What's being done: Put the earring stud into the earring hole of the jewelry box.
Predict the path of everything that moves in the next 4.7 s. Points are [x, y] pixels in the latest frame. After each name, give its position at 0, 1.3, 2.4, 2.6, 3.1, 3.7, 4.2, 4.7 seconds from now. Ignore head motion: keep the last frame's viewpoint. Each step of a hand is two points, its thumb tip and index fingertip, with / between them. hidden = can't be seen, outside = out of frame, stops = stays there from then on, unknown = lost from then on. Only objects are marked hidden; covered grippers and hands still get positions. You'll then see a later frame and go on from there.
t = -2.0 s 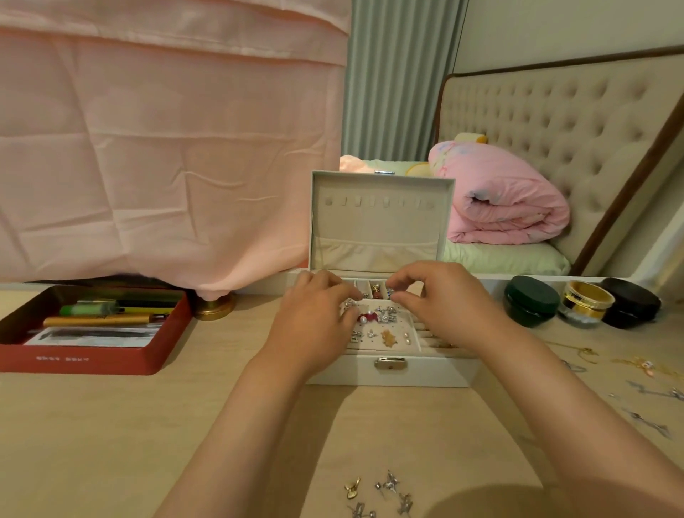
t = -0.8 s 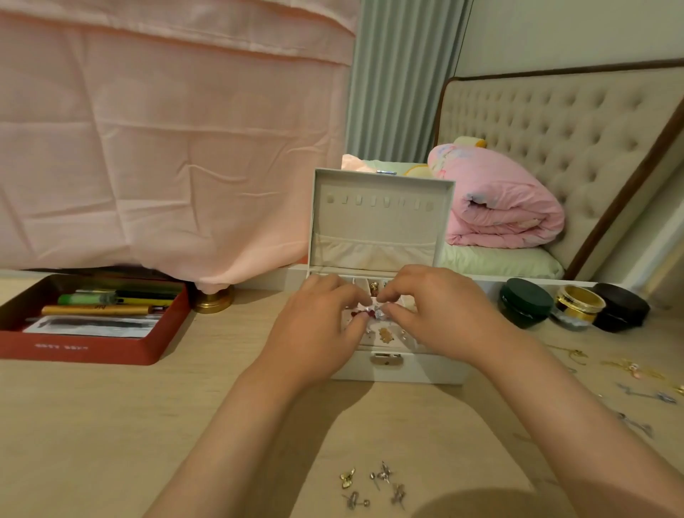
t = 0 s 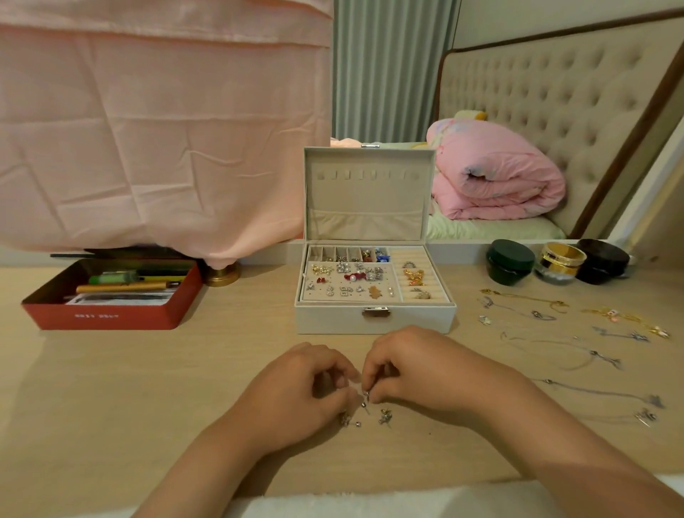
silver flower stud earring: [366, 399] [338, 332] [383, 251] [376, 257] [363, 264] [361, 264] [353, 238] [360, 238]
left hand: [358, 395]/[357, 381] [337, 331]/[347, 337] [358, 250]/[361, 245] [361, 269]/[358, 253] [362, 272]/[363, 254] [361, 271]/[363, 257] [350, 238]/[354, 240] [354, 239]/[359, 237]
right hand: [364, 396]/[361, 388] [341, 342]/[337, 316] [385, 249]/[379, 239] [380, 253]/[370, 250] [371, 259]/[358, 258] [365, 262]/[357, 262] [351, 245]/[346, 226] [363, 244]/[357, 233]

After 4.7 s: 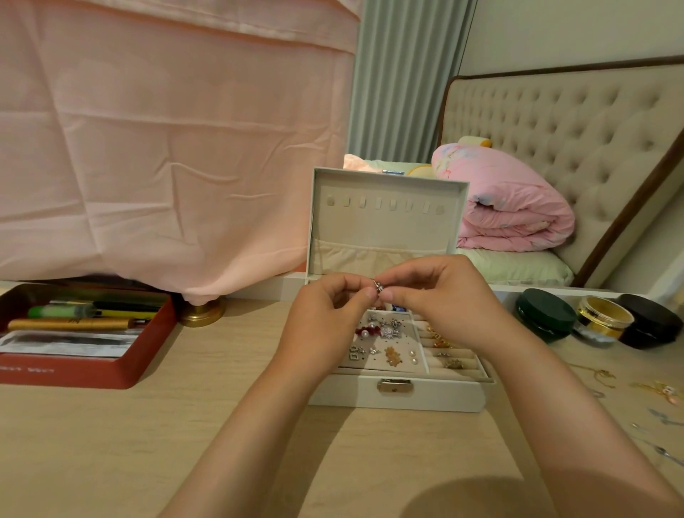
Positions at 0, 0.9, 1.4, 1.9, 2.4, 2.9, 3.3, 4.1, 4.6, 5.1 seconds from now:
silver flower stud earring: [378, 287] [380, 312] [381, 314] [370, 288] [379, 298] [386, 312] [381, 314] [380, 316] [382, 313] [379, 323]
left hand: [372, 289]/[379, 287] [373, 316]/[374, 305] [372, 316]/[376, 304] [371, 290]/[372, 283] [382, 296]/[367, 275] [372, 309]/[375, 302] [369, 313]/[374, 306] [370, 313]/[375, 306] [380, 322]/[381, 304] [363, 414]/[365, 414]
right hand: [384, 296]/[376, 282] [389, 306]/[380, 305] [389, 314]/[380, 311] [374, 293]/[373, 284] [382, 308]/[373, 292] [387, 316]/[378, 308] [382, 311]/[372, 306] [382, 308]/[373, 312] [397, 303]/[378, 304] [396, 460]/[386, 454]

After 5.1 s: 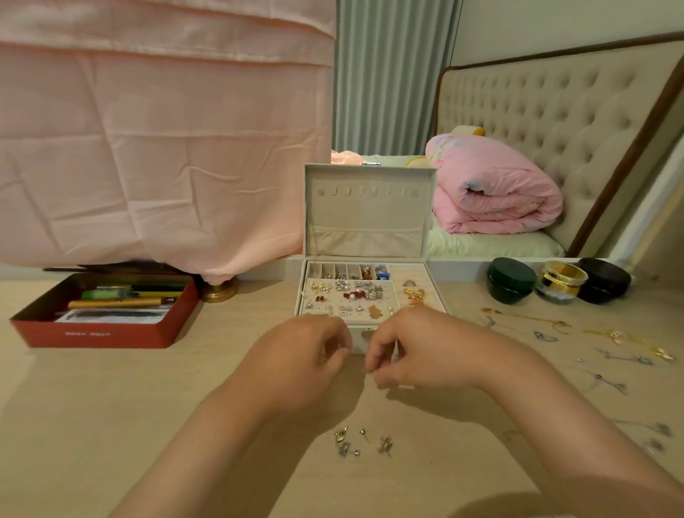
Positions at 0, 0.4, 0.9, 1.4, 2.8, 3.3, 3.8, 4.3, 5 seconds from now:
gold stud earring: [340, 435] [340, 435] [340, 435] [340, 435] [340, 435] [340, 412] stops
small silver ball stud: [362, 433] [354, 431] [343, 381] [338, 356] [334, 410] hidden hidden hidden hidden
small silver ball stud: [356, 452] [356, 452] [356, 452] [356, 452] [356, 452] [356, 452] [353, 453] [334, 358] [317, 307]
silver star stud earring: [343, 449] [343, 449] [343, 449] [343, 449] [343, 449] [342, 418] [339, 426] stops
left hand: [347, 348]/[348, 349] [359, 442]/[351, 421] [346, 387]/[351, 385] [338, 357]/[342, 363] [328, 395]/[330, 394] [344, 417]/[344, 407] [330, 398]/[340, 397] [326, 355]/[334, 364] [304, 323]/[310, 304]
right hand: [372, 378]/[364, 374] [357, 436]/[363, 428] [338, 376]/[339, 377] [340, 354]/[338, 353] [335, 405]/[325, 405] [337, 407]/[339, 406] [351, 468]/[352, 446] [330, 360]/[332, 360] [317, 300]/[316, 304]

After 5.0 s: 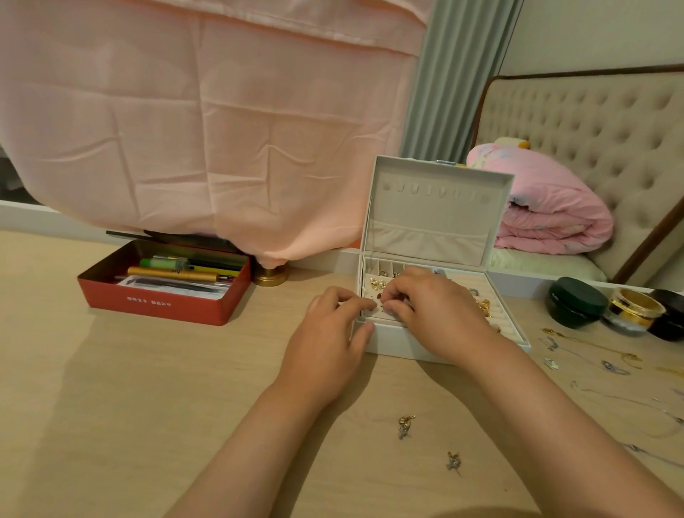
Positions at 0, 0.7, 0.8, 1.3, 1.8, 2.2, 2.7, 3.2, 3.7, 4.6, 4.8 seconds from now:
gold stud earring: [406, 421] [406, 421] [406, 421] [402, 425] [401, 394] [393, 373] [404, 352] [452, 306] [455, 291] [441, 303] [442, 299]
silver star stud earring: [403, 430] [403, 430] [403, 430] [402, 432] [402, 420] [402, 411] stops
left hand: [370, 319]/[376, 300] [368, 318]/[375, 298] [372, 317]/[379, 307] [418, 443]/[398, 407] [412, 400]/[416, 376] [393, 368]/[393, 372] [400, 358]/[414, 350] [456, 308]/[454, 314] [431, 296]/[437, 288] [430, 297]/[438, 294] [421, 290]/[431, 291]
right hand: [384, 297]/[381, 301] [399, 290]/[393, 289] [408, 315]/[403, 314] [406, 425]/[401, 418] [405, 387]/[407, 402] [396, 372]/[387, 355] [410, 353]/[407, 346] [456, 310]/[453, 298] [457, 291]/[453, 284] [444, 308]/[438, 304] [447, 301]/[440, 295]

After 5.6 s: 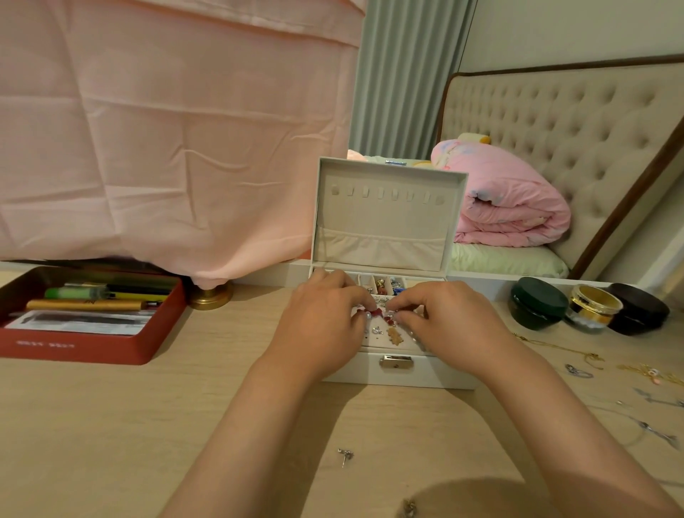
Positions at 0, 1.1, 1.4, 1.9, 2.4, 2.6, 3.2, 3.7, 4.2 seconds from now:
gold stud earring: [389, 318] [396, 333] [396, 333] [396, 333] hidden hidden hidden hidden hidden
silver star stud earring: [409, 508] [372, 439] [362, 422] [352, 404] [341, 392] [342, 386] [354, 388] [340, 395] [354, 409]
left hand: [368, 306]/[379, 300] [357, 449]/[366, 440] [338, 426]/[356, 406] [344, 403]/[348, 404] [346, 396]/[356, 400] [347, 394]/[355, 399] [356, 385]/[367, 402] [345, 396]/[350, 402] [356, 413]/[353, 432]
right hand: [394, 308]/[382, 302] [400, 497]/[390, 489] [370, 426]/[365, 431] [348, 390]/[347, 405] [343, 399]/[336, 384] [347, 383]/[339, 376] [358, 387]/[361, 393] [341, 384]/[346, 389] [351, 422]/[346, 404]

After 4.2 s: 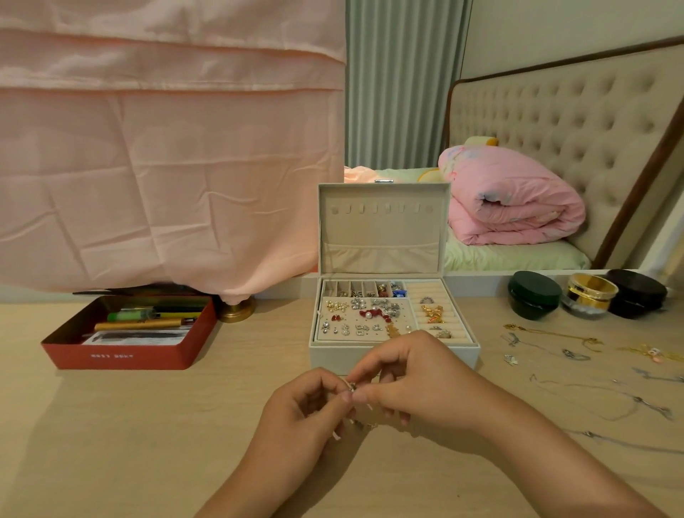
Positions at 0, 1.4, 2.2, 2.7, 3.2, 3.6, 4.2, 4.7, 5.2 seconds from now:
silver star stud earring: [352, 388] [346, 309] [343, 316] [344, 317] [345, 318] [345, 318] [345, 318] [345, 318] hidden
silver star stud earring: [360, 424] [360, 424] [360, 424] [360, 424] [357, 416] [354, 366] [352, 373] [358, 365] [359, 307]
left hand: [355, 391]/[352, 406] [317, 307]/[325, 302] [325, 311]/[336, 308] [351, 329]/[356, 328] [349, 409]/[354, 407] [352, 380]/[350, 361] [348, 375]/[342, 354] [357, 367]/[351, 350] [340, 320]/[345, 313]
right hand: [348, 396]/[343, 382] [342, 309]/[337, 303] [344, 311]/[338, 309] [362, 380]/[357, 378] [353, 409]/[349, 404] [359, 372]/[361, 373] [347, 379]/[341, 360] [355, 369]/[351, 355] [359, 308]/[347, 292]

